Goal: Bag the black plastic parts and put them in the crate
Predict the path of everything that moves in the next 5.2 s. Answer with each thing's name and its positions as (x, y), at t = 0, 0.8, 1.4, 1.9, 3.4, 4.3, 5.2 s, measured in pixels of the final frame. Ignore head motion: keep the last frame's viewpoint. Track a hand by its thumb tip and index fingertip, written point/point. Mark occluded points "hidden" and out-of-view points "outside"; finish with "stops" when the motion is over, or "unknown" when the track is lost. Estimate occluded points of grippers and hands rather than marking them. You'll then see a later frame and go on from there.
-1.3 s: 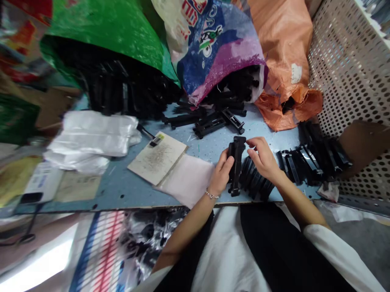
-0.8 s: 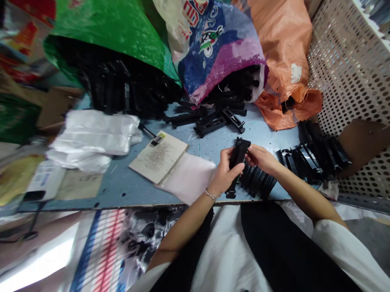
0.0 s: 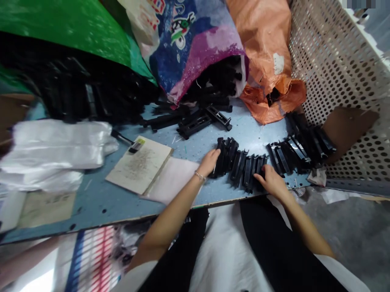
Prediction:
black plastic part: (218, 157) (223, 164) (188, 168) (202, 189) (215, 183) (225, 180) (223, 187)
small clear plastic bag: hidden (184, 179) (180, 189) (183, 181) (191, 177) (223, 170) (230, 172)
left hand: (219, 148)/(220, 154) (202, 177)/(202, 173) (182, 183)/(181, 183) (172, 186)/(175, 171) (189, 176)/(194, 171) (220, 184)/(213, 168) (226, 202)/(222, 170)
right hand: (258, 172)/(263, 169) (226, 183)/(225, 173) (199, 179)/(192, 180) (214, 187)/(205, 196) (230, 195)/(215, 197) (235, 171)/(243, 186) (236, 177)/(245, 192)

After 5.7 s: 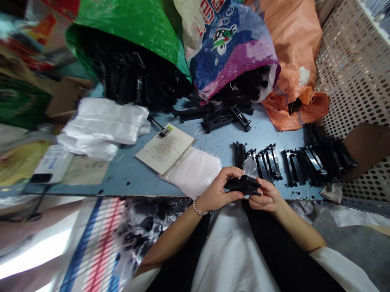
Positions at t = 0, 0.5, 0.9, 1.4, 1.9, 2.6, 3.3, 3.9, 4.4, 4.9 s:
black plastic part: (243, 185) (246, 193) (247, 199) (251, 195) (251, 193) (245, 189) (236, 181) (235, 176) (230, 175) (231, 177)
small clear plastic bag: (250, 169) (253, 172) (253, 174) (253, 172) (254, 171) (252, 172) (248, 182) (246, 187) stops
left hand: (242, 195)/(241, 176) (246, 204)/(246, 185) (247, 212)/(248, 187) (250, 207)/(254, 182) (248, 204)/(253, 180) (245, 199)/(247, 177) (238, 194)/(234, 170) (241, 186)/(236, 164) (235, 176)/(230, 162) (236, 173)/(230, 164)
right hand: (256, 176)/(261, 194) (261, 183)/(263, 202) (262, 198)/(261, 206) (260, 193)/(255, 187) (262, 191)/(254, 185) (256, 189)/(252, 185) (250, 178)/(251, 191) (247, 169)/(248, 178) (239, 167)/(241, 175) (238, 166)/(241, 171)

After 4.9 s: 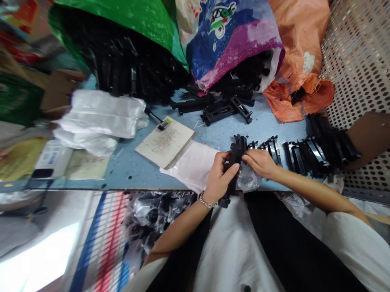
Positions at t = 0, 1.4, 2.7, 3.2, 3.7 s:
black plastic part: (233, 169) (248, 141) (234, 166) hidden hidden
black plastic part: (243, 147) (243, 147) (243, 147) (243, 147) (232, 138)
small clear plastic bag: (247, 177) (222, 142) (234, 147) hidden hidden
left hand: (238, 164)/(231, 156) (218, 141)/(213, 138) (230, 178)/(232, 160) unknown
right hand: (240, 158)/(243, 163) (249, 148)/(239, 151) (232, 176)/(228, 159) (237, 152)/(230, 143) (244, 143)/(244, 133)

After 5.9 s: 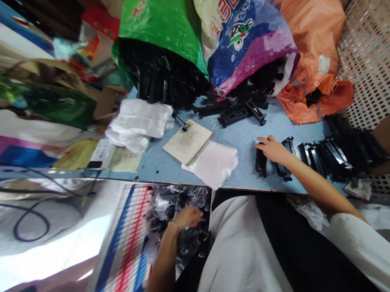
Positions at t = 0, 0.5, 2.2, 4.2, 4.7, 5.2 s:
black plastic part: (261, 161) (253, 144) hidden hidden hidden hidden
black plastic part: (281, 166) (281, 166) (257, 157) hidden hidden hidden
black plastic part: (290, 151) (290, 151) (290, 151) (270, 150) (269, 157) (235, 171)
left hand: (210, 201)/(209, 206) (223, 163)/(221, 163) (205, 198)/(206, 200) unknown
right hand: (264, 149)/(255, 148) (261, 155)/(260, 158) (260, 165)/(257, 162) (275, 159)/(268, 154) (277, 163)/(278, 160) (239, 178)/(233, 181)

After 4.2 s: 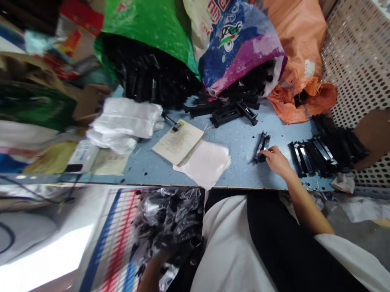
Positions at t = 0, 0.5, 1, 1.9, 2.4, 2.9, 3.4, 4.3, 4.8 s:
black plastic part: (262, 148) (261, 155) (228, 170) (238, 159) (222, 163) hidden hidden hidden hidden
black plastic part: (247, 112) (247, 112) (247, 112) (247, 112) (247, 112) (247, 112) (248, 110) (255, 143) (255, 157)
small clear plastic bag: hidden (215, 162) (213, 164) (229, 146) (220, 158) hidden hidden hidden hidden
right hand: (267, 157)/(260, 152) (269, 161)/(270, 157) (232, 177)/(226, 180) (241, 170)/(238, 171) (233, 185)/(226, 175) (242, 168)/(240, 169) (250, 118)/(253, 111) (260, 140)/(257, 144) (240, 123)/(238, 123)

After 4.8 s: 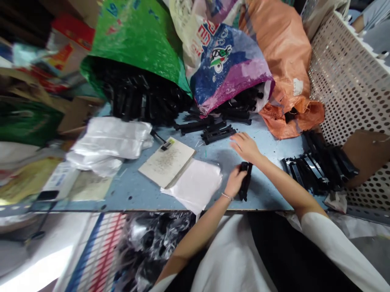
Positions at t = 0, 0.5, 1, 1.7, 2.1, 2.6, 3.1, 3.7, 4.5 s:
black plastic part: (245, 181) (243, 181) (243, 181) (243, 181) (243, 181) (243, 181) (243, 181) (243, 181) (259, 181)
black plastic part: (215, 130) (224, 156) (231, 165) (237, 177) stops
black plastic part: (220, 135) (220, 135) (220, 135) (213, 133) (223, 156) (225, 159) (234, 176) stops
black plastic part: hidden (236, 117) (236, 117) (236, 117) (236, 117) (236, 117) (234, 114) (233, 160) (219, 170)
left hand: (246, 170)/(246, 167) (222, 149)/(223, 146) (230, 153)/(237, 154) (231, 164)/(228, 155) (226, 149)/(226, 147) (226, 148)/(228, 148) (230, 168)/(230, 162) (236, 150)/(237, 148) (222, 162)/(221, 162)
right hand: (230, 144)/(228, 142) (231, 157)/(230, 150) (237, 168)/(239, 162) (222, 131)/(222, 127) (238, 152)/(237, 151) (230, 182)/(236, 176) (242, 119)/(241, 109) (245, 152)/(245, 151) (254, 177)/(260, 170)

